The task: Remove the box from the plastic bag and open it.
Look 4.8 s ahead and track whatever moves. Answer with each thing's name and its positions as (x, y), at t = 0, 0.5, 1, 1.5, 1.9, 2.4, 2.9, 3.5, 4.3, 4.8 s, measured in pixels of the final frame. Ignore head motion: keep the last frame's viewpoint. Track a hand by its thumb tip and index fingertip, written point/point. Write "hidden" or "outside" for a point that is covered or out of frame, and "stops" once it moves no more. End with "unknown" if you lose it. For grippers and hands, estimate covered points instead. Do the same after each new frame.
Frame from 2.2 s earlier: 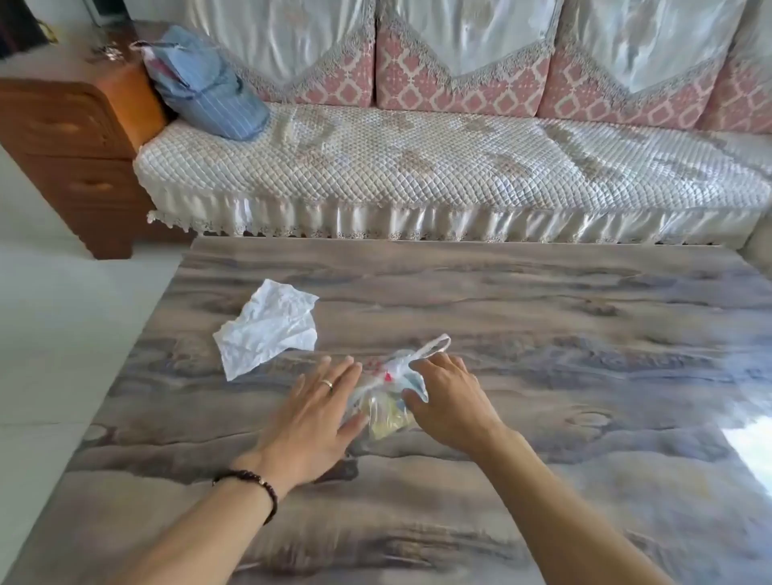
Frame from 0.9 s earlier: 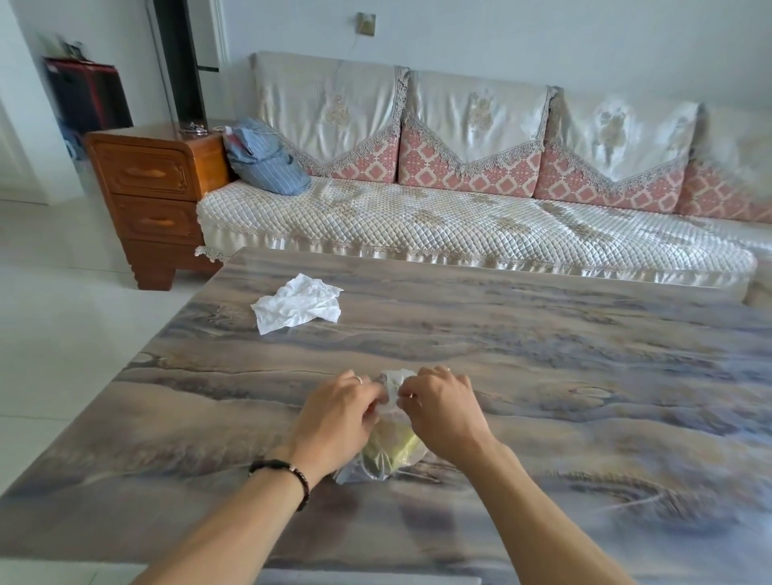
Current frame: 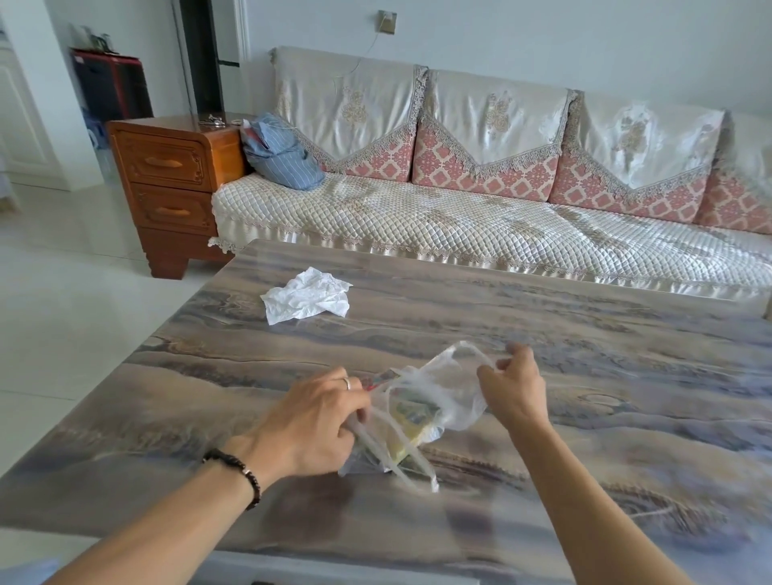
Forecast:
clear plastic bag: (416, 410) (414, 415) (406, 439) (391, 426) (359, 341) (345, 310) (319, 316) stops
yellow printed box lid: (408, 428) (408, 428) (406, 421) (396, 394) (420, 340) (405, 371) (393, 409) (390, 384) (411, 357) (387, 348)
cardboard box tray: hidden hidden hidden hidden (421, 367) (403, 393) (391, 427) (378, 428) (356, 422) (357, 419)
left hand: (341, 420)/(361, 420) (405, 409)/(393, 392) (396, 474)/(393, 381) (375, 447)/(360, 369) (350, 367)/(332, 330) (335, 336)/(319, 310) (384, 448)/(363, 370) (376, 439)/(352, 360) (356, 454)/(351, 364) (359, 457)/(336, 356)
right hand: (485, 374)/(491, 355) (431, 441)/(423, 443) (413, 416)/(423, 422) (389, 389)/(401, 384) (436, 329)/(435, 340) (421, 351)/(415, 360) (398, 411)/(417, 361) (388, 392)/(406, 388) (440, 341)/(435, 364) (372, 368)/(382, 354)

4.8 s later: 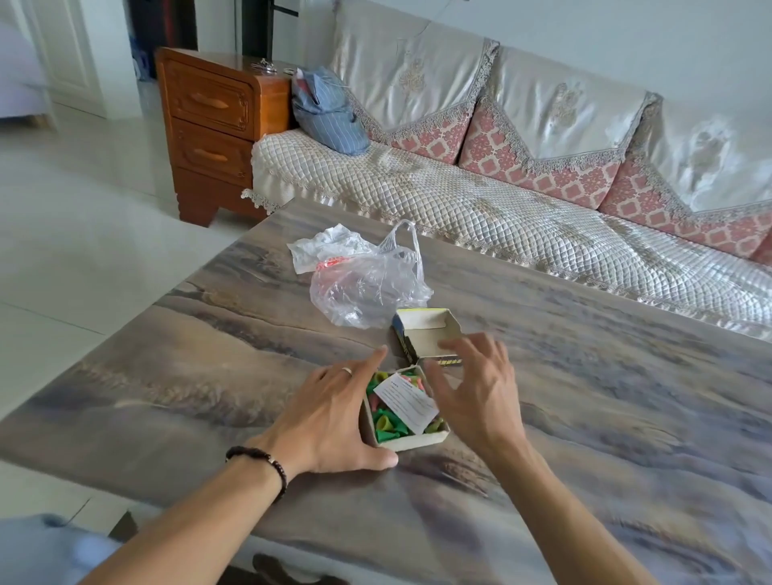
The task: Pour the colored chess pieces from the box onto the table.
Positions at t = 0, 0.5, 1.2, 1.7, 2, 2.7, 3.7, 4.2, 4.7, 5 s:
cardboard box tray: (405, 413) (404, 421) (449, 412) (445, 419) (435, 420) (453, 414) (436, 414) (449, 412) stops
small white paper slip: (407, 402) (411, 394) (506, 363) stops
bunch of colored cone chess pieces: (398, 422) (398, 422) (398, 422) (398, 422) (435, 410) (450, 412) (438, 407) (450, 408) stops
left hand: (403, 455)/(388, 338) (410, 453)/(396, 341) (451, 452)/(437, 347) (450, 461)/(429, 340) (446, 459)/(427, 339) (449, 456)/(433, 344) (450, 457)/(420, 339) (450, 457)/(423, 342) (452, 457)/(424, 341) (445, 454)/(421, 341)
right hand: (428, 359)/(438, 345) (396, 395)/(391, 376) (494, 366)/(499, 352) (448, 392)/(448, 378) (424, 396)/(439, 395) (488, 350)/(479, 368) (435, 399)/(441, 392) (462, 353)/(478, 391) (520, 377)/(531, 392) (501, 377)/(507, 372)

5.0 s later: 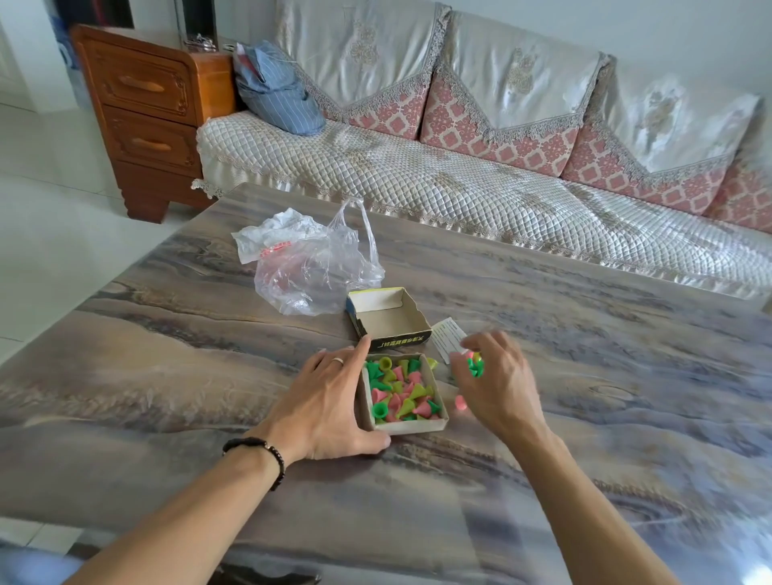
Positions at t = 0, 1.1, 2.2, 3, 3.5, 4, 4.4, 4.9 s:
right hand: (454, 352)/(460, 347) (451, 325)/(464, 357) (380, 369)/(403, 384) (460, 324)/(474, 362) (450, 342)/(453, 348) (380, 366)/(402, 388) (402, 398)/(421, 397) (493, 328)/(506, 363)

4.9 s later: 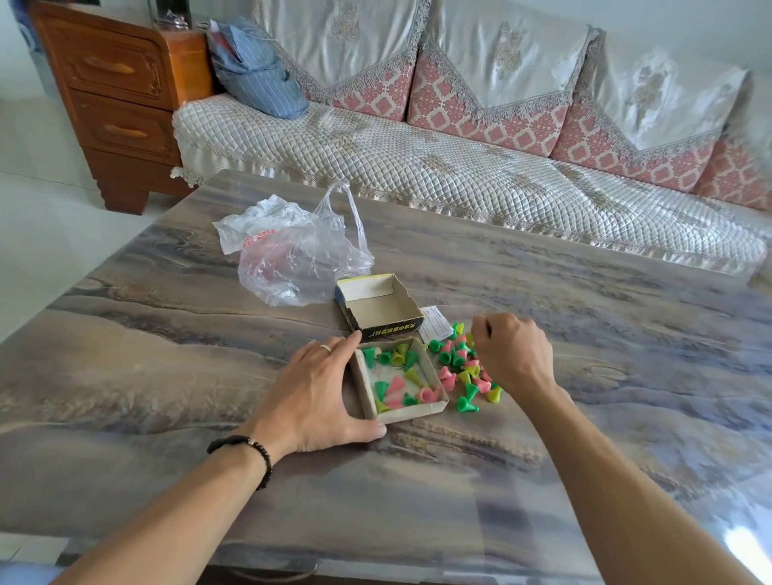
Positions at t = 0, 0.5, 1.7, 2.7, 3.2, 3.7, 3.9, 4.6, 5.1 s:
cardboard box tray: (401, 380) (388, 384) (396, 378) (376, 382) (382, 380) (393, 376) (394, 376) (380, 372) (383, 373)
bunch of colored cone chess pieces: (464, 368) (464, 368) (464, 368) (464, 368) (464, 368) (462, 370) (463, 368) (479, 356) (479, 356)
right hand: (486, 313)/(500, 348) (399, 357)/(414, 376) (471, 308)/(489, 346) (364, 355)/(390, 337) (373, 359)/(372, 346) (458, 348)/(460, 343) (457, 354)/(454, 331) (376, 391)/(367, 377) (386, 375)/(374, 368)

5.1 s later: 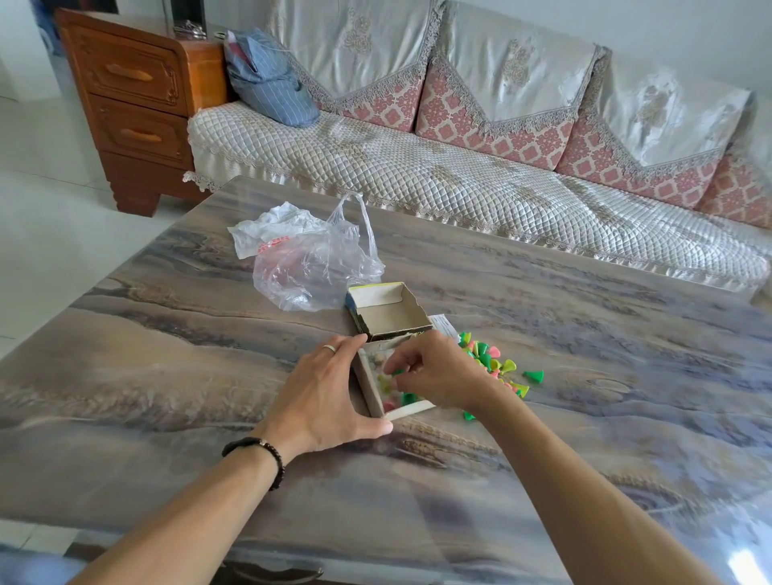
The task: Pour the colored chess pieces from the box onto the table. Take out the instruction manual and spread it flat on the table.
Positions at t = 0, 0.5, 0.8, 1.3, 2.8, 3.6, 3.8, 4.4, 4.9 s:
cardboard box tray: (393, 379) (400, 377) (402, 377) (393, 382) (396, 348) (391, 352) (384, 355) (382, 380) (351, 353)
bunch of colored cone chess pieces: (491, 365) (473, 380) (497, 390) stops
white printed game sheet: (409, 376) (409, 376) (409, 376) (409, 376) (442, 348) (422, 351) (408, 356) (397, 384) (398, 334)
left hand: (398, 427)/(367, 331) (397, 430)/(368, 331) (395, 429)/(373, 326) (395, 426)/(374, 327) (400, 405)/(386, 300) (389, 411)/(368, 302) (386, 409)/(359, 301) (388, 428)/(373, 320) (357, 402)/(315, 306)
right hand: (396, 381)/(384, 374) (475, 358)/(467, 348) (447, 351)/(435, 336) (402, 379)/(377, 395) (452, 365)/(432, 366) (429, 364)/(429, 370) (456, 358)/(453, 365) (378, 385)/(372, 344) (412, 318)/(409, 318)

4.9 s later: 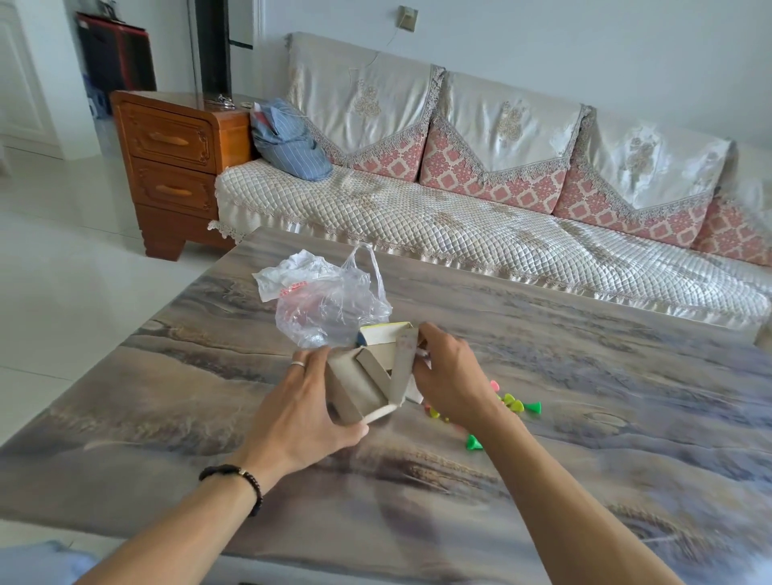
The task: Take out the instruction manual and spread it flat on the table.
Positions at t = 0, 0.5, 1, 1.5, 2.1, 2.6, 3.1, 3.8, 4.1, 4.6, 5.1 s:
cardboard box tray: (363, 386) (313, 374) (299, 375) stops
white printed game sheet: (404, 365) (385, 382) (433, 384) (482, 395) (524, 408) (597, 423) (602, 386) (615, 384) (637, 372) (684, 458) (619, 407)
left hand: (370, 429)/(334, 344) (310, 396)/(290, 320) (417, 378)/(427, 359) (463, 368)/(456, 380) (536, 402)/(495, 397) (587, 387)/(544, 385) (587, 353)/(568, 366) (558, 336)/(546, 357) (541, 380)/(532, 392) (754, 326)/(713, 315) (620, 247)/(616, 267)
right hand: (417, 354)/(415, 354) (383, 352)/(396, 376) (445, 354)/(444, 389) (506, 372)/(525, 397) (575, 341)/(579, 334) (597, 401)/(603, 394) (706, 373)/(692, 358) (688, 364)/(673, 382) outside/(771, 346) outside/(768, 364) outside

